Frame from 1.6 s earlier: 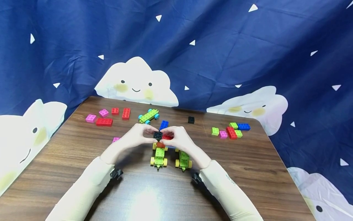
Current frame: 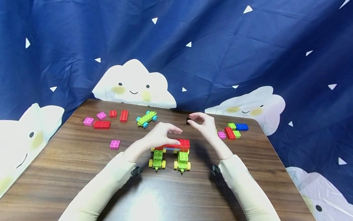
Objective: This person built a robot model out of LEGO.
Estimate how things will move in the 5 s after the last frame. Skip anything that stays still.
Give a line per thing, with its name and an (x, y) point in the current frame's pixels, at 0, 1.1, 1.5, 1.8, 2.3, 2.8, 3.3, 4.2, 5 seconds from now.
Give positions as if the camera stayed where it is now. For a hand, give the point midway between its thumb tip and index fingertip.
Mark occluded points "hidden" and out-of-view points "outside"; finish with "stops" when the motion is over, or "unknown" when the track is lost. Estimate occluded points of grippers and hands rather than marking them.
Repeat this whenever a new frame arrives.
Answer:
black square brick: (188, 120) (188, 120) (188, 120) (188, 120) (189, 121) (189, 120) (191, 118) (195, 123) (192, 139)
right hand: (193, 119) (197, 115) (195, 117) (194, 119) (193, 121) (193, 121) (194, 118) (199, 123) (196, 139)

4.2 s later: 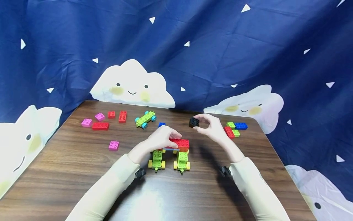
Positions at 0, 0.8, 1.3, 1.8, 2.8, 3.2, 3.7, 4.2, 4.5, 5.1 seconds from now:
black square brick: (194, 123) (192, 139) stops
right hand: (198, 123) (195, 139) (194, 140) stops

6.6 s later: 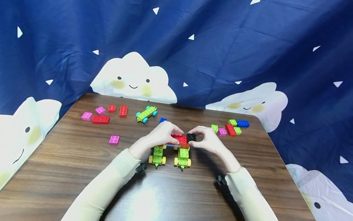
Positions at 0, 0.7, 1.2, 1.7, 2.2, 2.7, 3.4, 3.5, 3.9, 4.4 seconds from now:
lime green square brick: (215, 128) (215, 128) (215, 128) (215, 128) (215, 128) (215, 128) (214, 127) (213, 126) (206, 118) (191, 115)
left hand: (186, 138) (186, 138) (187, 137) (180, 135) (175, 137) (173, 138) (173, 138) (173, 138) (173, 138) (173, 135)
right hand: (193, 138) (195, 136) (216, 121) (221, 119) (220, 123) (218, 127) (217, 127) (217, 126) (210, 118) (194, 116)

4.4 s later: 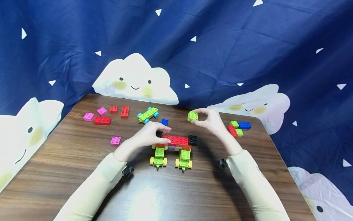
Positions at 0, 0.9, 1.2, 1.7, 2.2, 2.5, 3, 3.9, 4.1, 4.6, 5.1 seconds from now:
lime green square brick: (193, 117) (172, 134) (171, 136) stops
right hand: (196, 117) (174, 135) (174, 137) (177, 137) stops

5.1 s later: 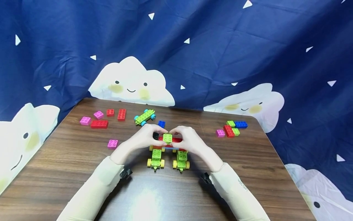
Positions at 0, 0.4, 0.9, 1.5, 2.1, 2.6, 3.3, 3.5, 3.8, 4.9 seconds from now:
right hand: (175, 138) (183, 133) (218, 119) (244, 117) (244, 127) (241, 131) (241, 131) (241, 131) (240, 131) (245, 127)

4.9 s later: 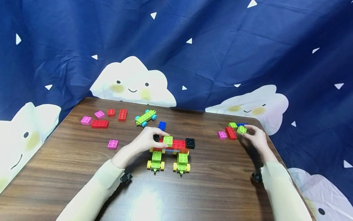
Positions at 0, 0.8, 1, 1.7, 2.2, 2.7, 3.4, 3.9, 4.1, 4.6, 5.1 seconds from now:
lime green square brick: (242, 131) (215, 116) (203, 118) (182, 136) (177, 140) stops
right hand: (248, 129) (221, 116) (209, 118) (187, 136) (182, 139) stops

